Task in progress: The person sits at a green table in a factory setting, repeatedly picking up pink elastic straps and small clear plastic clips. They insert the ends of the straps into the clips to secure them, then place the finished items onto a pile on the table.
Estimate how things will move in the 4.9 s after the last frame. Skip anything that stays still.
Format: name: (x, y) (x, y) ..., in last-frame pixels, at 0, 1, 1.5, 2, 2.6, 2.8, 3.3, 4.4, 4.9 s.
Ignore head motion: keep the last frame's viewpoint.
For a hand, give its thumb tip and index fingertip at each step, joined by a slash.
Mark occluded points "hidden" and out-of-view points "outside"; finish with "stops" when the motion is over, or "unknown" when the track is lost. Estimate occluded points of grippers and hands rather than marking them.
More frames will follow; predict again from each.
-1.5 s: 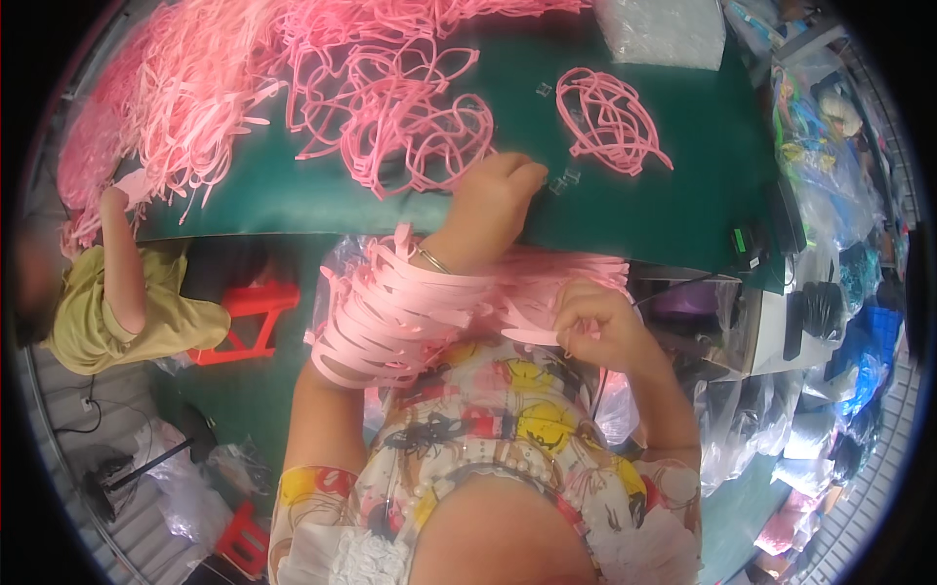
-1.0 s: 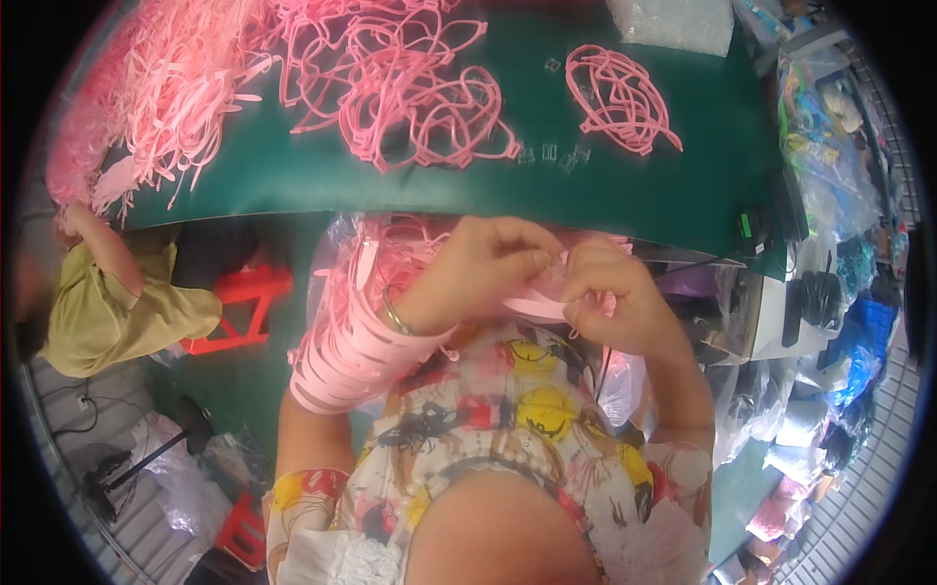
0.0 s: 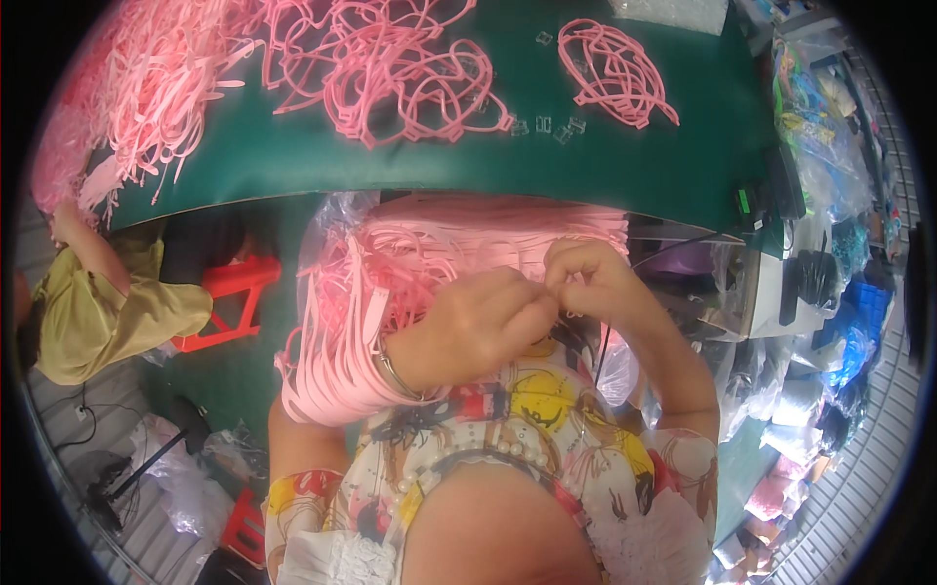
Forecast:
pink elastic strap with loop: (562, 297) (525, 303) (527, 318) (516, 300) (515, 307) (515, 292) (488, 291) (361, 297) (287, 354)
small clear plastic clip: (558, 300) (534, 277) (523, 313) (513, 304) (503, 308) (503, 293) (490, 324) hidden hidden
left hand: (529, 331)/(548, 303) (524, 293)/(528, 272) (517, 329)/(521, 336) (500, 303)/(508, 316) (490, 308)/(500, 317) (493, 302)/(490, 295) (485, 316)/(485, 330) (350, 287)/(376, 271) (409, 297)/(433, 280)
right hand: (558, 292)/(553, 301) (546, 289)/(547, 300) (534, 308)/(536, 306) (524, 310)/(526, 297) (511, 323)/(505, 295) (512, 303)/(512, 287) (513, 336)/(503, 335) (409, 266)/(402, 235) (293, 368)/(284, 349)

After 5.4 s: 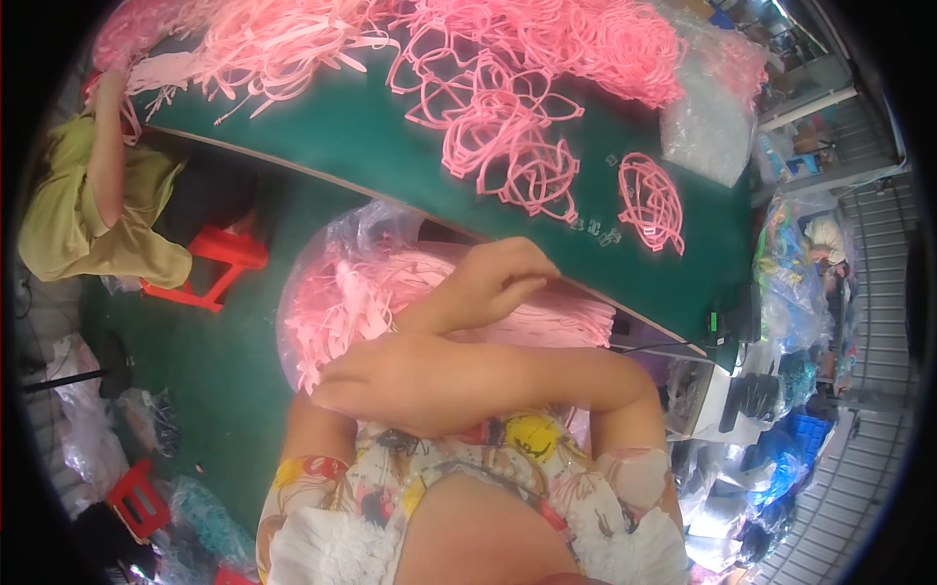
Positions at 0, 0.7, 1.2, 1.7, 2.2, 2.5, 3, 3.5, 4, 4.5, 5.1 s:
pink elastic loop: hidden (543, 180) (585, 161) (555, 253) (469, 409) (466, 448) (454, 416) (534, 371) (504, 352) (491, 357) (488, 360)
flat pink elastic strap: hidden hidden hidden hidden hidden hidden (525, 351) (566, 365) (571, 368) (543, 348) (518, 347)
left hand: (538, 289)/(552, 276) (509, 207)/(526, 186) (504, 203)/(515, 184) (516, 349)/(544, 338) (492, 395)/(518, 384) (489, 450)/(515, 444) (469, 428)/(494, 401) (544, 364)/(542, 363) (512, 332)/(523, 335) (492, 338)/(502, 346) (488, 341)/(498, 349)
right hand: (368, 419)/(338, 403) (553, 196)/(546, 187) (599, 196)/(593, 182) (573, 326)/(569, 312) (574, 344)/(576, 333) (548, 375)/(550, 362) (560, 375)/(565, 368) (567, 369)/(561, 355) (580, 381)/(573, 372) (540, 333)/(534, 338) (525, 340)/(512, 335)

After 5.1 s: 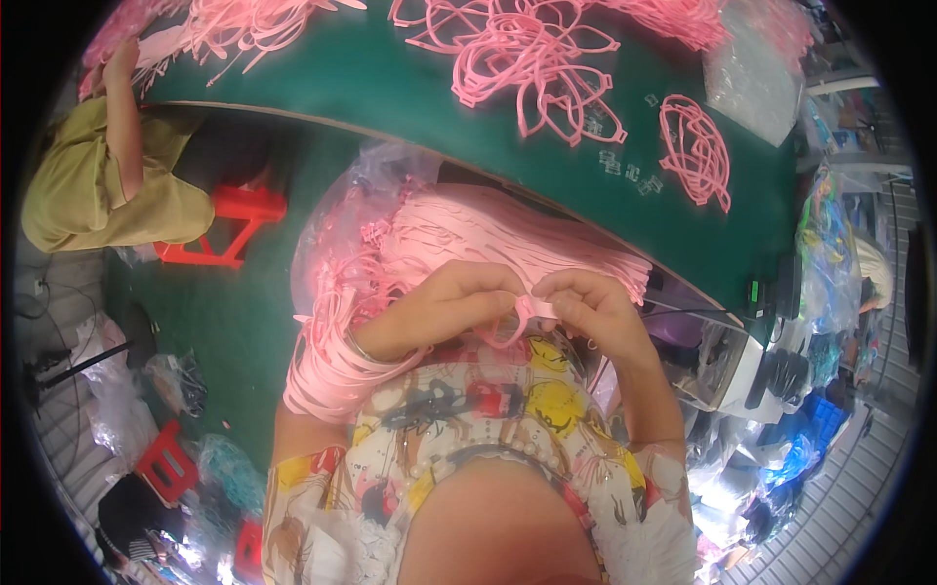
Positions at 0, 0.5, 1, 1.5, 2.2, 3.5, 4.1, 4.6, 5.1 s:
pink elastic loop: (508, 323) (515, 326) (508, 312) (472, 322) (468, 332) hidden hidden hidden hidden
flat pink elastic strap: (543, 309) (534, 310) (544, 290) (521, 293) (531, 307) (546, 327) (544, 328) (547, 327) (532, 320)
small clear plastic clip: hidden hidden hidden hidden hidden hidden (636, 185) (625, 189) (530, 302)
small clear plastic clip: hidden hidden hidden hidden (608, 160) (608, 160) (592, 187) (592, 214) (592, 214)
left hand: (509, 302)/(521, 311) (521, 303)/(531, 313) (510, 297)/(522, 300) (494, 299)/(494, 313) (496, 313)/(490, 320) (518, 337)/(518, 334) (516, 339)/(516, 336) (519, 337)/(519, 334) (520, 328)/(519, 328)
right hand: (552, 300)/(539, 293) (548, 306)/(544, 289) (558, 282)/(559, 274) (543, 290)/(539, 291) (563, 290)/(548, 288) (615, 176)/(623, 170) (590, 222)/(609, 204) (634, 191)/(630, 191) (543, 296)/(538, 290)

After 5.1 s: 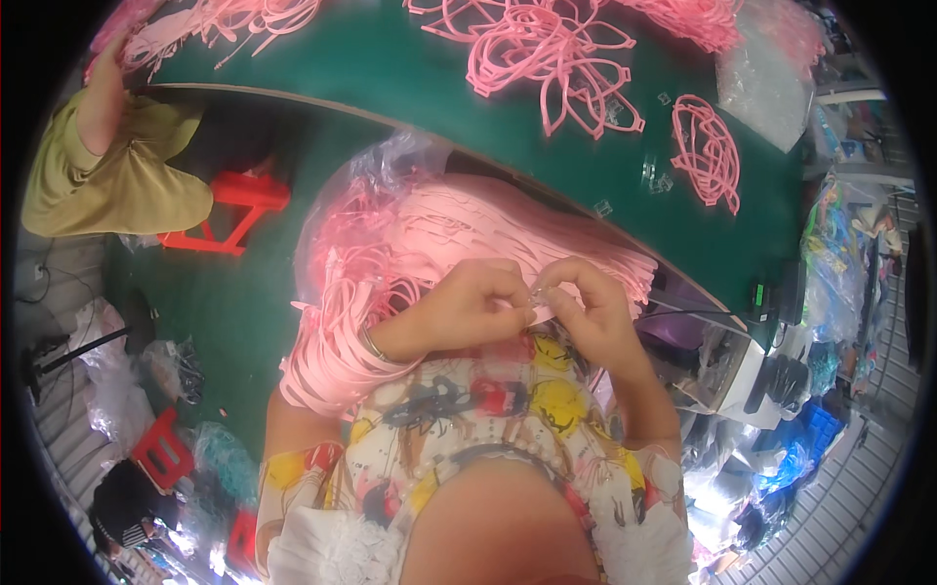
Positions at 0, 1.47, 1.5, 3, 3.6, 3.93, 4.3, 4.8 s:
pink elastic loop: hidden hidden hidden hidden hidden hidden (482, 323) (516, 306)
flat pink elastic strap: (539, 313) (519, 300) (519, 300) (536, 283) (519, 283) (517, 301) (522, 308) (527, 308)
small clear plastic clip: (537, 294) (525, 302) (525, 302) (524, 283) (522, 283) (517, 300) (518, 303) (524, 308)
left hand: (526, 321)/(526, 320) (510, 306)/(528, 285) (511, 304)/(529, 281) (513, 289)/(521, 284) (513, 289)/(511, 276) (504, 308)/(508, 311) (501, 307)/(509, 317) (505, 302)/(504, 293)
right hand: (551, 289)/(546, 283) (540, 300)/(541, 309) (540, 303)/(542, 313) (526, 292)/(525, 269) (538, 284)/(532, 270) (528, 305)/(523, 292) (533, 315)/(523, 298) (531, 302)/(524, 302)

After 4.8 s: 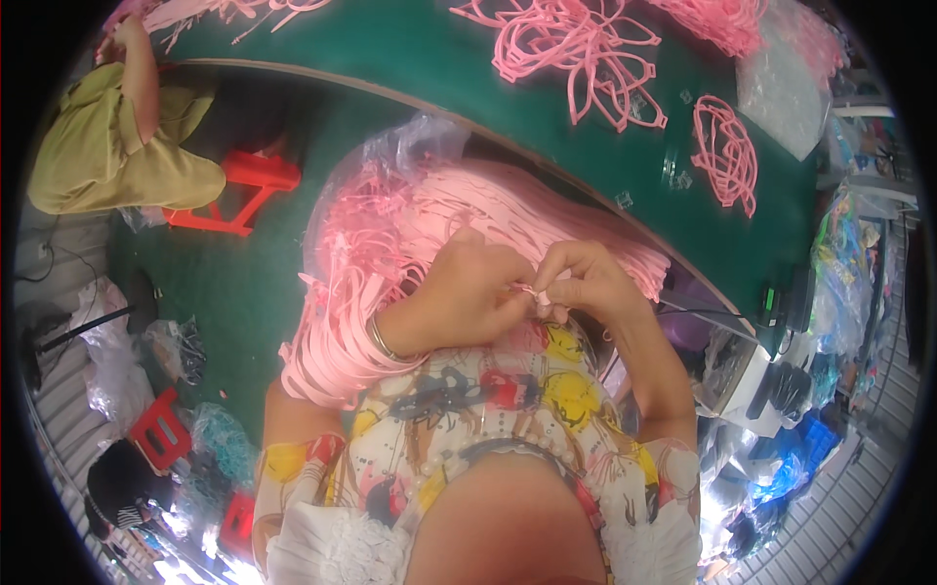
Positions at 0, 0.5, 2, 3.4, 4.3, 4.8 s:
pink elastic loop: (533, 294) (534, 224) (545, 224) (567, 288) (641, 295) (621, 315)
flat pink elastic strap: (545, 297) (556, 261) (552, 290) (558, 273) (604, 289) (599, 300)
left hand: (522, 290)/(522, 280) (445, 223)/(446, 211) (465, 203)/(503, 221) (548, 271)/(565, 217) (576, 280)/(564, 303) (577, 297)/(560, 298)
right hand: (549, 291)/(542, 291) (594, 265)/(575, 258) (579, 297)/(562, 292) (546, 314)/(566, 242) (609, 317)/(627, 281) (609, 318)/(605, 312)

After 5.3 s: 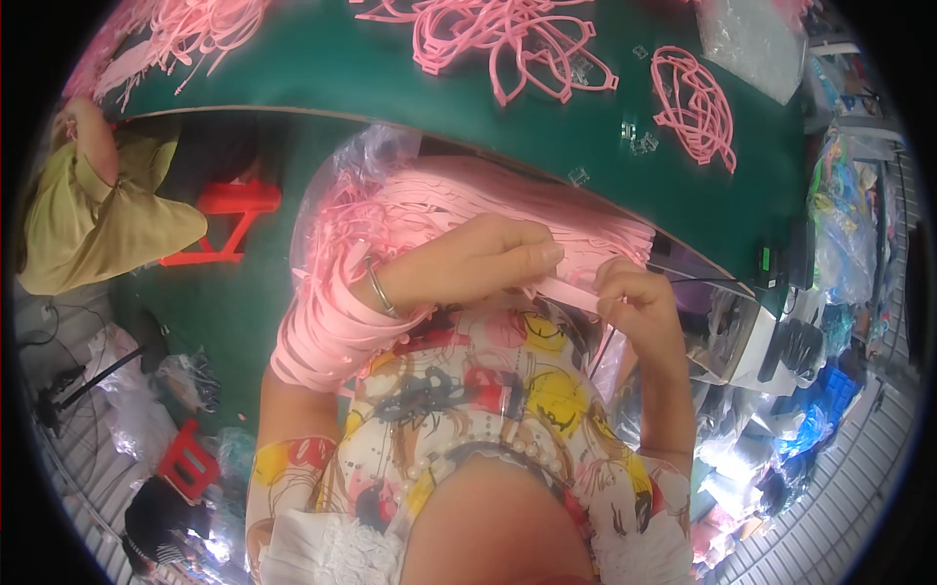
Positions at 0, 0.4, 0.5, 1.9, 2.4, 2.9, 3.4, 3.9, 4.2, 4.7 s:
flat pink elastic strap: (571, 294) (570, 296) (570, 297) (561, 286) (567, 287) (562, 285) (550, 287) (550, 311) (549, 310) (554, 317)
small clear plastic clip: (578, 177) (578, 177) (578, 177) (578, 177) (578, 177) (573, 176) (578, 230) (577, 282) (567, 287) (571, 300)
left hand: (558, 254)/(539, 284) (558, 261)/(546, 276) (555, 263)/(545, 275) (554, 245)/(549, 259) (564, 252)/(559, 253) (564, 184)/(577, 166) (577, 235)/(579, 221) (563, 288)/(577, 278) (556, 285)/(569, 275) (552, 300)/(569, 289)
right hand: (601, 309)/(599, 313) (602, 313)/(600, 317) (601, 316)/(599, 320) (594, 311)/(594, 315) (594, 309)/(597, 313) (589, 305)/(592, 306) (584, 305)/(584, 303) (578, 325)/(577, 317) (576, 322)/(576, 318) (580, 318)/(583, 318)

